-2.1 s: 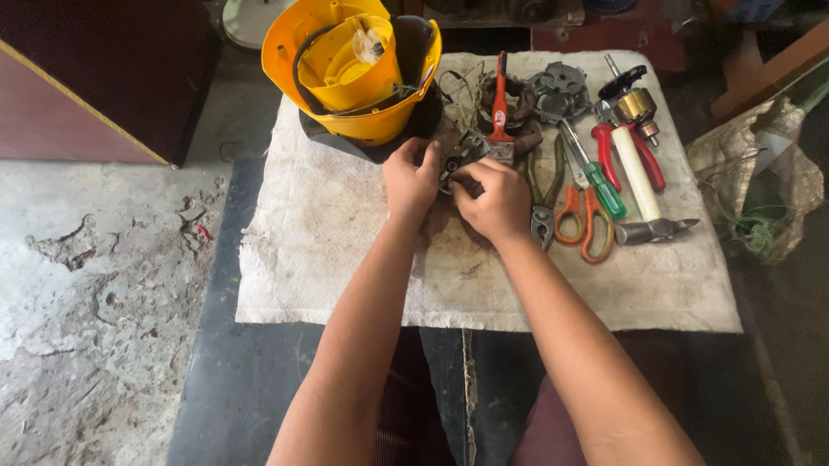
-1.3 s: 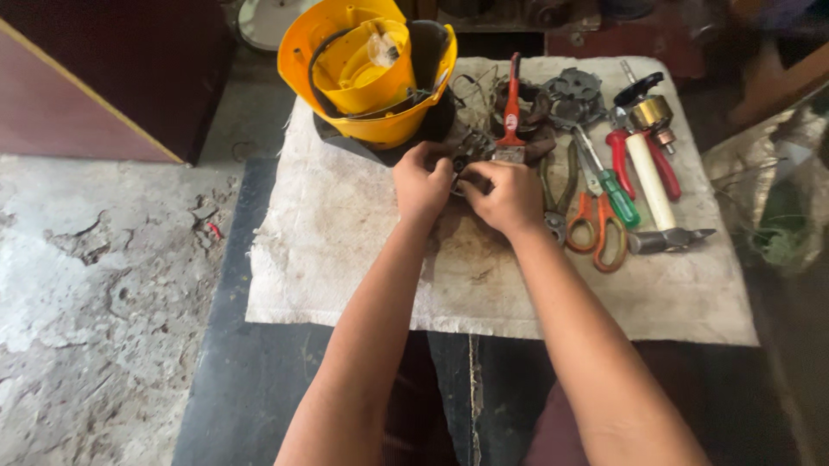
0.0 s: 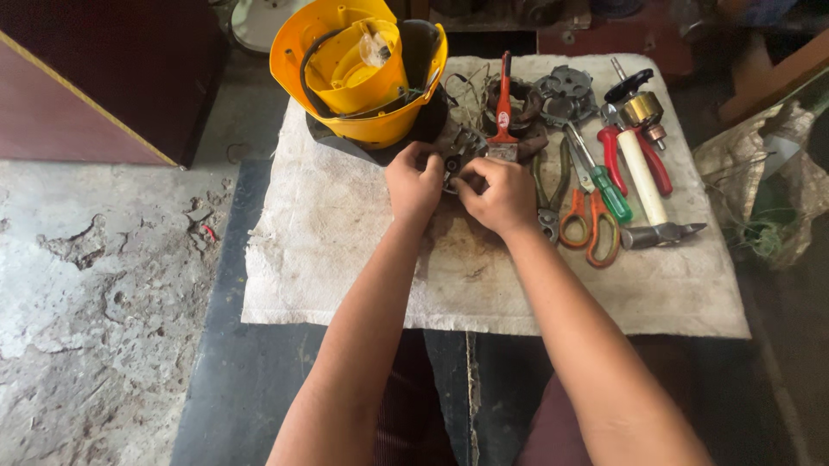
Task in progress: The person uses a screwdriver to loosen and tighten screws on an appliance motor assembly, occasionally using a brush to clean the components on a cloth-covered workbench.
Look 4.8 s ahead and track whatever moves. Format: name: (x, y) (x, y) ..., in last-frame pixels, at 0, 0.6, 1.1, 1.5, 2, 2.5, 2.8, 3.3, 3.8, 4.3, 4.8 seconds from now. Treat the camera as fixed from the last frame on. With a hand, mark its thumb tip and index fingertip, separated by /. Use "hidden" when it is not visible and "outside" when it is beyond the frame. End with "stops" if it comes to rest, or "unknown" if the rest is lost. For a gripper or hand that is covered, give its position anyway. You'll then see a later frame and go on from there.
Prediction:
green-handled screwdriver: (600, 176) (588, 171) (579, 179) (535, 173) (506, 152) (493, 157) (491, 159) (490, 158) (489, 159) (484, 154) (474, 164)
right hand: (458, 183)/(465, 178) (588, 195)/(592, 158) (598, 192)/(586, 162) (549, 178)/(536, 137) (509, 151)/(510, 113) (509, 163)/(497, 118) (508, 167)/(494, 121) (508, 164)/(493, 119) (504, 164)/(492, 121) (473, 154)/(489, 121) (507, 162)/(467, 142)

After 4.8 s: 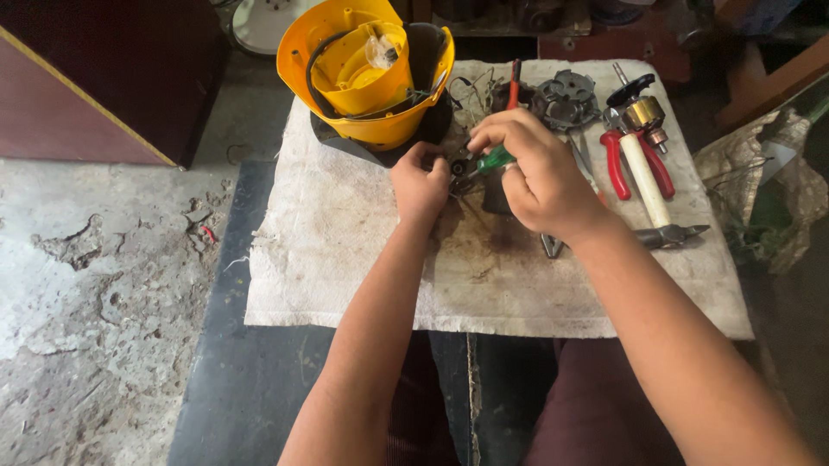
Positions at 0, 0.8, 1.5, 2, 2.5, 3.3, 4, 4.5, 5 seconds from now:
green-handled screwdriver: (487, 163) (501, 149) (488, 151) (477, 149) (484, 147) (478, 143) (480, 138) (496, 155) (490, 155)
right hand: (518, 163)/(479, 142) (486, 137)/(508, 127) (492, 147)/(481, 117) (481, 136)/(463, 119) (486, 139)/(466, 96) (464, 148)/(461, 121) (474, 137)/(486, 114) (503, 152)/(502, 127) (499, 159)/(495, 139)

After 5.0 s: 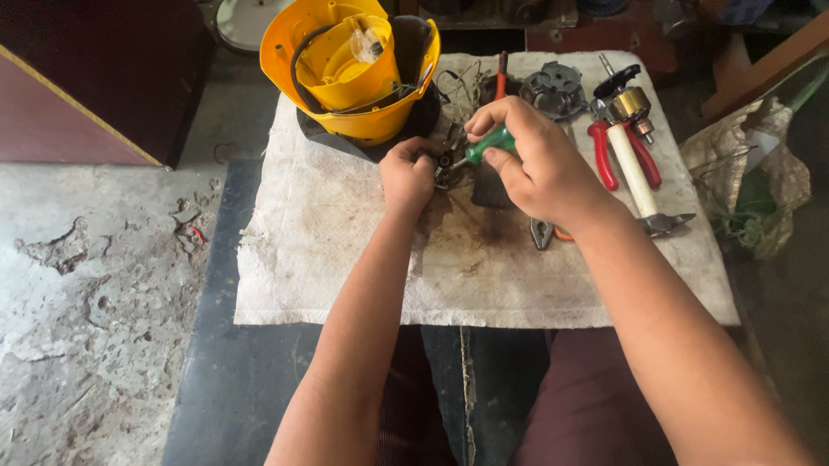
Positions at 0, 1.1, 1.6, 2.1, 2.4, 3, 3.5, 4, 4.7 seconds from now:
green-handled screwdriver: (478, 150) (482, 166) (485, 170) (486, 173) (486, 172) (475, 161) (464, 143) (475, 145) (464, 144)
right hand: (487, 154)/(482, 134) (488, 175)/(480, 162) (488, 175)/(483, 166) (486, 180)/(483, 170) (488, 179)/(486, 170) (475, 169)/(473, 153) (436, 155)/(458, 127) (464, 147)/(462, 124) (458, 140)/(449, 111)

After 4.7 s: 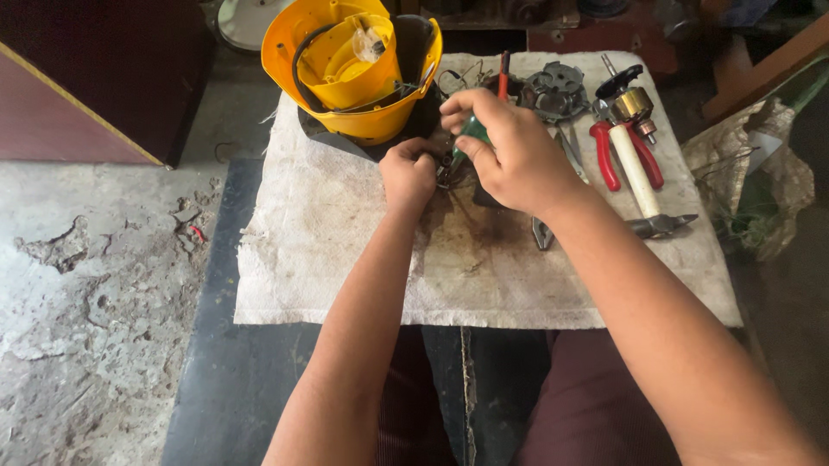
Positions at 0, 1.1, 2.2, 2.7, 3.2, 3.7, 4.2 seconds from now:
green-handled screwdriver: (464, 142) (470, 132) (544, 195) (547, 176) (544, 184) (545, 184) (544, 172)
grey metal motor end bracket: (448, 163) (449, 162) (452, 154) (467, 155) stops
red-handled paintbrush: (504, 83) (504, 83) (504, 83) (493, 122) (493, 126) (493, 126) (501, 123)
left hand: (423, 158)/(436, 148) (423, 159)/(436, 147) (426, 149)/(429, 141) (451, 161)/(442, 127) (451, 157)/(443, 132) (449, 159)/(445, 137) (478, 181)/(456, 131)
right hand: (457, 138)/(448, 109) (453, 140)/(470, 112) (463, 178)/(467, 158) (466, 179)/(475, 174) (467, 174)/(477, 173) (469, 173)/(479, 174) (479, 166)/(483, 162)

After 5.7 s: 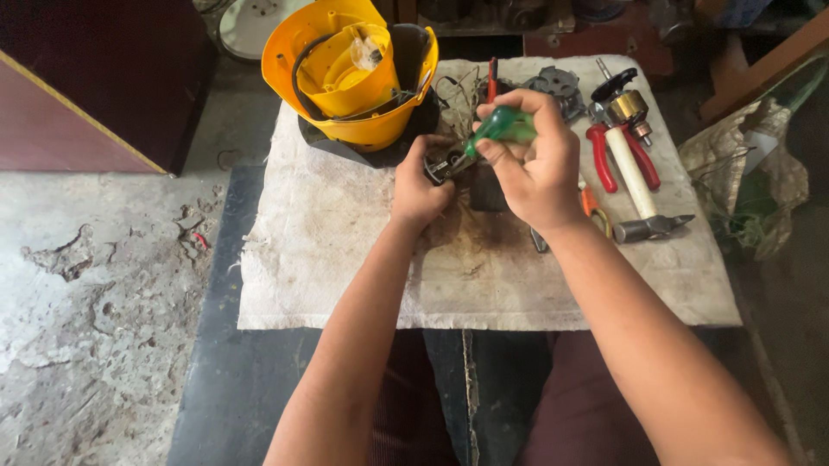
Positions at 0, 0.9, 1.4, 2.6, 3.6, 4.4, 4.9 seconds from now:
green-handled screwdriver: (482, 140) (479, 144) (479, 146) (467, 106) (459, 121) (478, 182) (500, 192)
left hand: (446, 180)/(445, 141) (447, 180)/(445, 146) (447, 180)/(446, 146) (459, 183)/(451, 153) (458, 187)/(454, 156) (453, 181)/(451, 149) (448, 185)/(456, 148)
right hand: (480, 139)/(501, 103) (478, 140)/(501, 106) (480, 143)/(503, 107) (444, 95)/(454, 95) (487, 72)/(466, 68) (455, 178)/(460, 171) (455, 181)/(462, 174)

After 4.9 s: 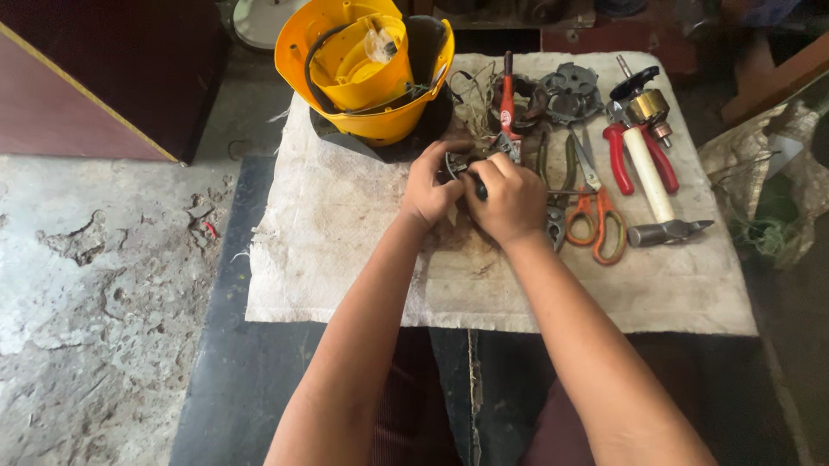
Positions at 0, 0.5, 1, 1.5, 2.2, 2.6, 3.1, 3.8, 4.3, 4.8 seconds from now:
green-handled screwdriver: (512, 190) (514, 192) (524, 182) (526, 181) (522, 180) (519, 181) (521, 182) (520, 183) (579, 114) (491, 141)
left hand: (459, 182)/(467, 144) (457, 182)/(466, 148) (457, 180)/(454, 147) (461, 177)/(456, 144) (457, 179)/(459, 142) (461, 178)/(462, 146) (458, 178)/(457, 144) (450, 171)/(445, 136) (452, 176)/(449, 141) (455, 173)/(448, 134)
right hand: (466, 178)/(473, 170) (467, 180)/(470, 170) (462, 173)/(471, 168) (468, 175)/(473, 165) (465, 173)/(472, 168) (463, 169)/(473, 168) (465, 172)/(471, 159) (462, 176)/(474, 169) (542, 101)/(572, 107) (470, 146)/(485, 124)

